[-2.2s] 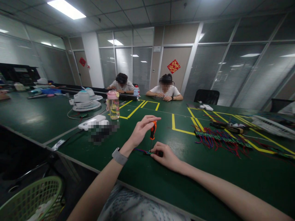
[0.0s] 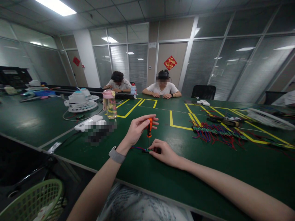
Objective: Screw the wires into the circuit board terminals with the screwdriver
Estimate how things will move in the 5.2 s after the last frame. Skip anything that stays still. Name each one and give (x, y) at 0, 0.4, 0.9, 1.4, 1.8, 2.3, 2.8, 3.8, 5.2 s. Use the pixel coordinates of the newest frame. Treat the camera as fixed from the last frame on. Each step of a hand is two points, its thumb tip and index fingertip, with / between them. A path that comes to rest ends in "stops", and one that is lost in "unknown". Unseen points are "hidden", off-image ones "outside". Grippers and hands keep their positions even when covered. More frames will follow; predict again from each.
left hand: (150, 121)/(156, 116) (151, 121)/(156, 115) (152, 123)/(155, 118) (153, 124)/(155, 120) (153, 124)/(155, 119) (153, 123)/(155, 117) (151, 121)/(155, 117) (149, 120)/(155, 115) (155, 124)/(153, 122)
right hand: (151, 153)/(149, 152) (151, 153)/(149, 152) (151, 153)/(149, 153) (151, 153)/(149, 152) (151, 153)/(149, 152) (150, 153)/(149, 152) (150, 152)/(149, 152) (151, 153)/(149, 152) (147, 149)/(146, 143)

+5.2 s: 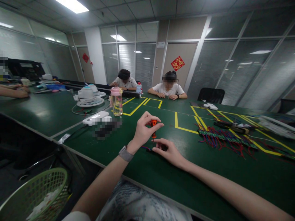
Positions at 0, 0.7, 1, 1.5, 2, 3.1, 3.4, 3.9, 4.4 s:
left hand: (162, 124)/(161, 122) (118, 127)/(110, 116) (111, 131)/(105, 123) (110, 132)/(108, 121) (116, 129)/(111, 120) (157, 120)/(164, 118) (160, 121)/(165, 117) stops
right hand: (152, 149)/(151, 143) (154, 144)/(151, 146) (154, 145)/(152, 146) (154, 145)/(152, 146) (154, 145)/(151, 146) (154, 152)/(151, 151) stops

